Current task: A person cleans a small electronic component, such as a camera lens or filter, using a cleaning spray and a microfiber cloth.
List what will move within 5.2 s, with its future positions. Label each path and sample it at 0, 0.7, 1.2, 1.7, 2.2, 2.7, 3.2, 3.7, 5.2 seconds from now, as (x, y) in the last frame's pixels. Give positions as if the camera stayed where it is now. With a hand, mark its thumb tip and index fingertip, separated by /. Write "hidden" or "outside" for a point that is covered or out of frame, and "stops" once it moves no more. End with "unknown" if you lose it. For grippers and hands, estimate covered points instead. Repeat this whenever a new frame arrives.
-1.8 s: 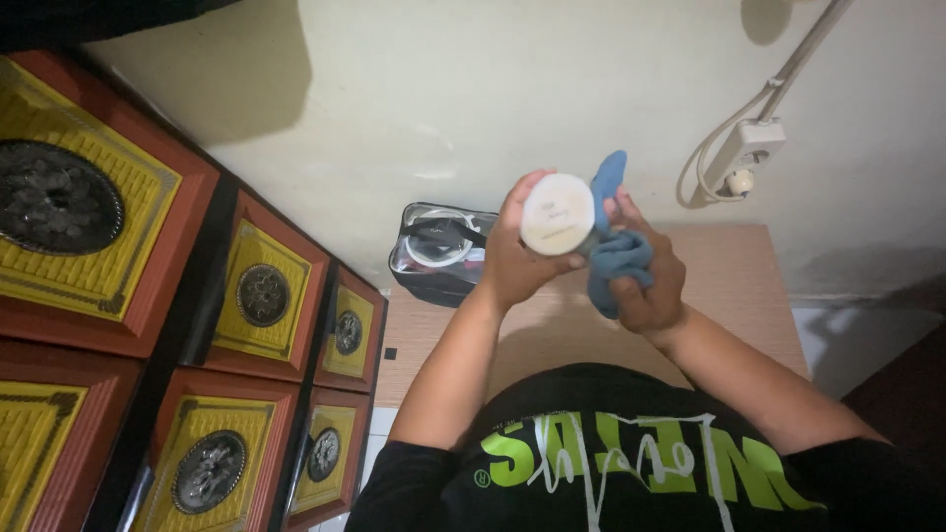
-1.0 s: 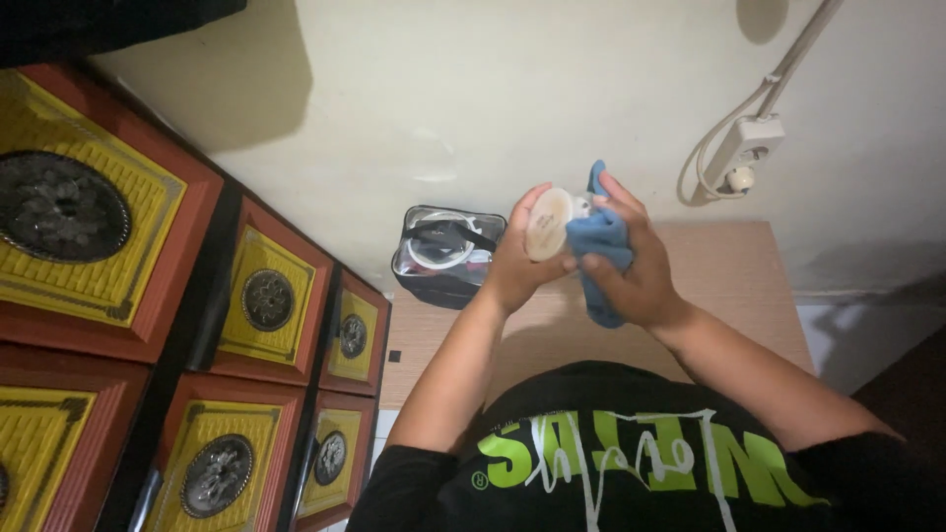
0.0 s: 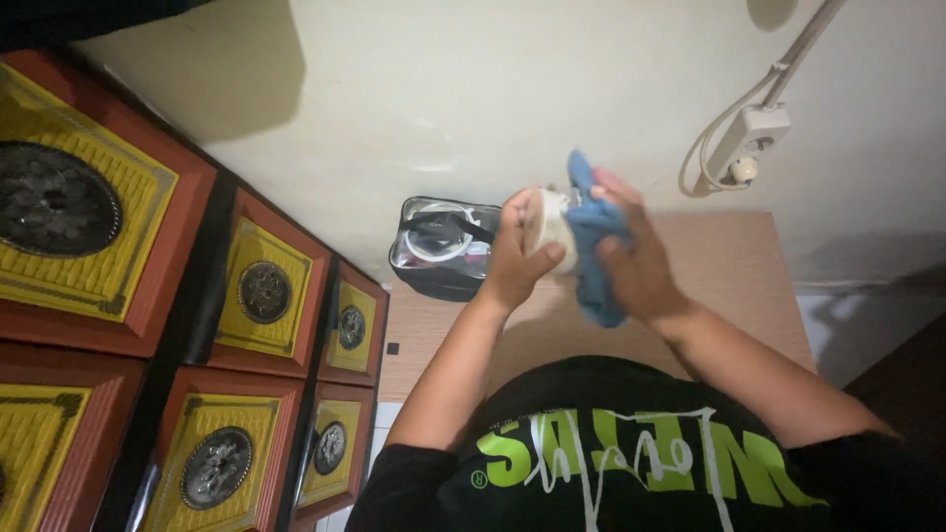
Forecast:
clear plastic jar with white lid: (551, 229) (587, 258) (555, 244) (570, 235) (571, 257) (570, 246) (569, 241) (584, 254) (579, 218)
blue microfiber cloth: (594, 241) (639, 221) (595, 246) (611, 236) (606, 250) (614, 252) (623, 237) (630, 244) (625, 235)
left hand: (570, 246)/(536, 192) (588, 294)/(585, 198) (584, 291)/(550, 203) (589, 292)/(560, 191) (581, 303)/(569, 202) (583, 296)/(559, 197) (575, 271)/(546, 194) (596, 305)/(578, 202) (591, 272)/(543, 200)
right hand: (596, 240)/(589, 189) (651, 160)/(649, 188) (571, 245)/(574, 195) (607, 195)/(615, 182) (582, 210)/(592, 182) (586, 212)/(594, 186) (637, 215)/(642, 168) (606, 199)/(615, 163) (631, 184)/(625, 190)

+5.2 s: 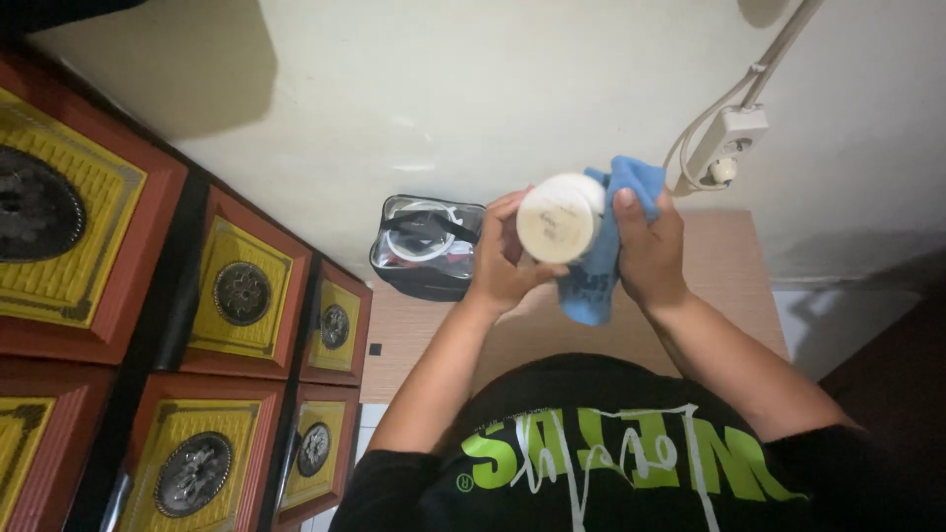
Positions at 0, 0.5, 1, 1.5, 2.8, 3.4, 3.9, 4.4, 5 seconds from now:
clear plastic jar with white lid: (560, 219) (552, 229) (544, 221) (537, 242) (502, 261) (509, 292) (519, 290) (510, 279) (520, 305)
blue microfiber cloth: (606, 236) (597, 251) (589, 248) (587, 266) (570, 273) (567, 253) (571, 292) (567, 303) (581, 290)
left hand: (572, 274)/(524, 200) (566, 264)/(541, 190) (554, 258)/(513, 203) (556, 283)/(529, 198) (459, 278)/(500, 239) (457, 307)/(499, 259) (531, 301)/(502, 249) (491, 287)/(489, 260) (538, 336)/(485, 276)
right hand: (612, 185)/(606, 190) (589, 248)/(607, 190) (575, 200)/(594, 207) (572, 210)/(574, 195) (554, 284)/(567, 251) (571, 212)/(597, 189) (557, 306)/(561, 245) (552, 334)/(551, 268) (598, 236)/(574, 204)

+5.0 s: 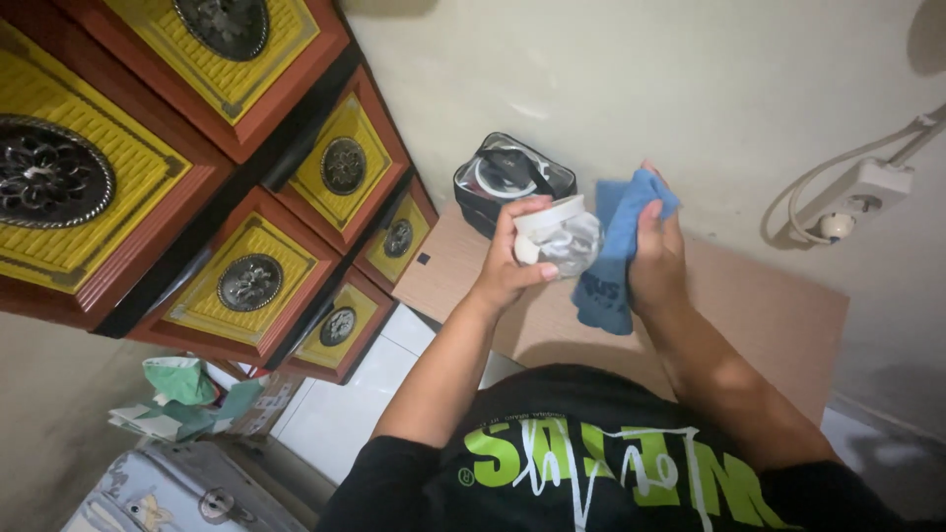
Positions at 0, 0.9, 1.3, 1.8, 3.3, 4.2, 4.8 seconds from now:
clear plastic jar with white lid: (559, 239) (552, 222) (533, 206) (518, 220) (564, 256) (579, 262) (570, 243)
blue microfiber cloth: (619, 247) (629, 229) (560, 255) (643, 253) (607, 277) (618, 262) (647, 272)
left hand: (561, 272)/(540, 203) (501, 208)/(549, 193) (479, 183)/(547, 187) (484, 227)/(507, 196) (579, 299)/(566, 219) (581, 301)/(588, 244) (561, 260)/(534, 207)
right hand: (657, 193)/(651, 169) (645, 244)/(664, 180) (550, 299)/(555, 259) (716, 207)/(681, 198) (580, 277)/(588, 222) (607, 232)/(622, 198) (617, 268)/(647, 251)

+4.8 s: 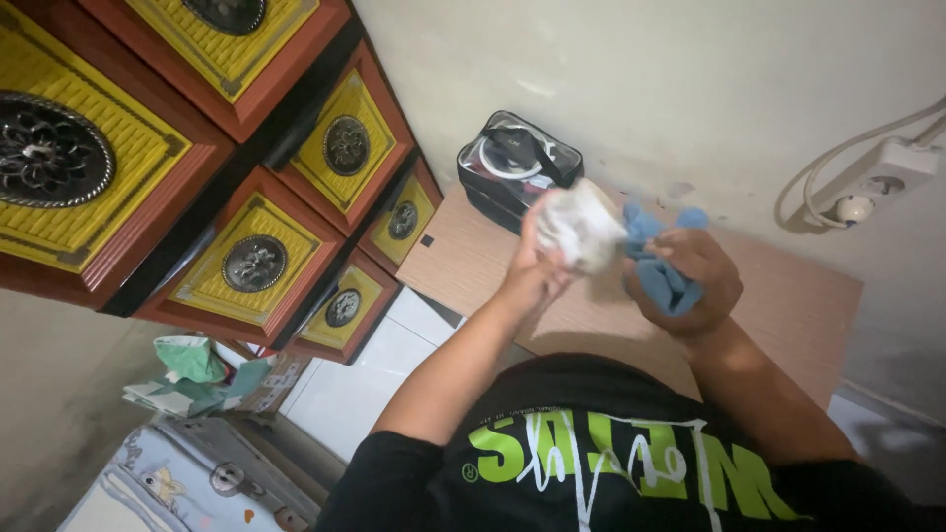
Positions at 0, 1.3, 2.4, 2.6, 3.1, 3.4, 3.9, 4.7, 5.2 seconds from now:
clear plastic jar with white lid: (579, 229) (563, 253) (603, 172) (617, 198) (617, 232) (616, 237) (612, 218) stops
blue microfiber cloth: (658, 260) (621, 272) (707, 246) (731, 275) (715, 338) (711, 372) (702, 423) outside outside
left hand: (569, 246)/(543, 191) (546, 262)/(579, 211) (573, 202)/(612, 146) (593, 221)/(630, 174) (597, 240)/(627, 213) (600, 248)/(625, 221) (642, 261)/(667, 220) (657, 496)/(713, 500) outside
right hand: (626, 255)/(659, 238) (604, 299)/(619, 244) (727, 226)/(764, 220) (752, 260)/(795, 258) (725, 327)/(766, 335) (722, 360)/(766, 372) (694, 408)/(756, 425) outside outside

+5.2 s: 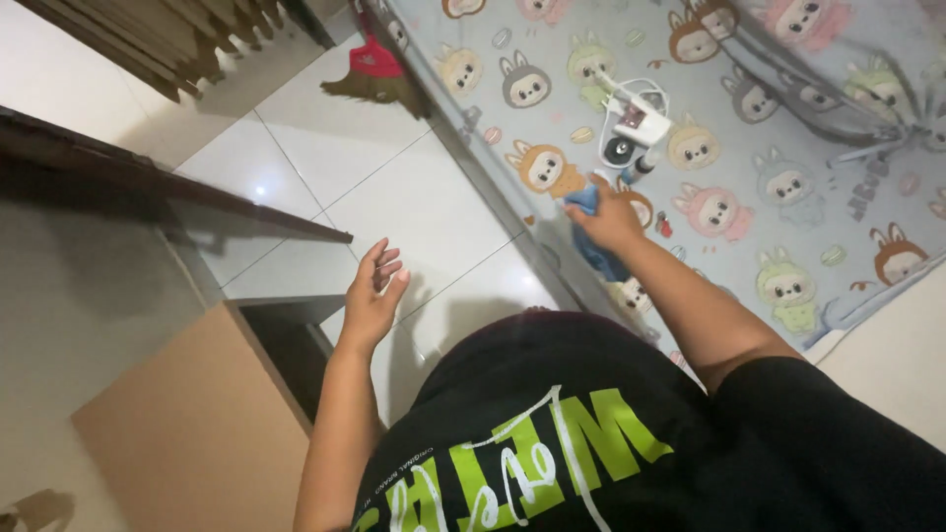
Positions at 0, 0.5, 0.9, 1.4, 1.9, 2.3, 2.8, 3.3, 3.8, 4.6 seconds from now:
blue microfiber cloth: (594, 229) (672, 197) (675, 191) (690, 160) (621, 165) (545, 139) (476, 235) (514, 191) (438, 248) (458, 217)
dark spray bottle with blue and white label: (630, 174) (630, 174) (636, 178) (644, 166) (555, 184) (493, 163) (413, 202) (395, 224) (371, 187) (398, 197)
left hand: (406, 273)/(383, 242) (506, 221)/(492, 193) (509, 243)/(493, 225) (523, 244)/(503, 225) (567, 180)/(561, 150) (468, 160)/(479, 119) (400, 224)/(401, 168) (351, 252)/(371, 194) (385, 227)/(385, 197) (431, 216)/(405, 191)
right hand: (567, 210)/(591, 179) (633, 196)/(649, 157) (639, 179)/(650, 169) (661, 166)/(660, 155) (610, 174)/(582, 139) (536, 123)/(522, 57) (487, 267)/(458, 221) (507, 178)/(535, 144) (467, 302)/(417, 215) (472, 267)/(442, 214)

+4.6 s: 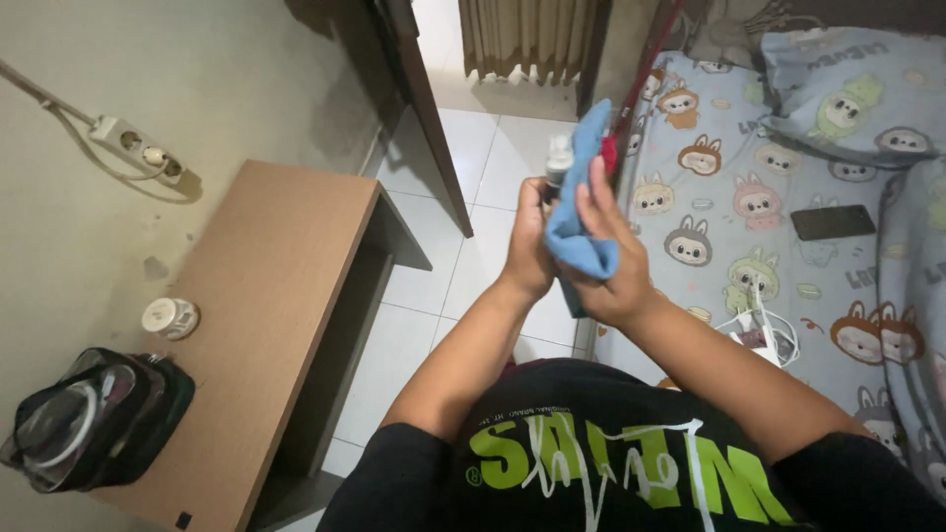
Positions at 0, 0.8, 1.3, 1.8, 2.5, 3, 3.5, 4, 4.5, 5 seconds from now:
blue microfiber cloth: (582, 207) (595, 242) (580, 235) (620, 226) (611, 249) (561, 289) (579, 291) (656, 223) (607, 237) (629, 237)
dark spray bottle with blue and white label: (556, 183) (574, 195) (550, 202) (576, 219) (547, 201) (539, 196) (543, 199) (527, 192) (561, 195) (597, 214)
left hand: (564, 204)/(562, 185) (564, 210)/(566, 204) (558, 218)/(558, 193) (542, 191)/(582, 176) (504, 171)/(559, 150) (530, 201)/(550, 156) (559, 210)/(539, 183) (504, 177)/(525, 178) (558, 194)/(551, 167) (592, 224)/(590, 176)
right hand: (558, 248)/(577, 192) (576, 231)/(582, 212) (564, 245)/(579, 192) (607, 230)/(624, 182) (622, 225)/(635, 185) (575, 220)/(572, 212) (569, 234)/(574, 236) (679, 182)/(677, 177) (593, 254)/(600, 229) (610, 226)/(645, 197)

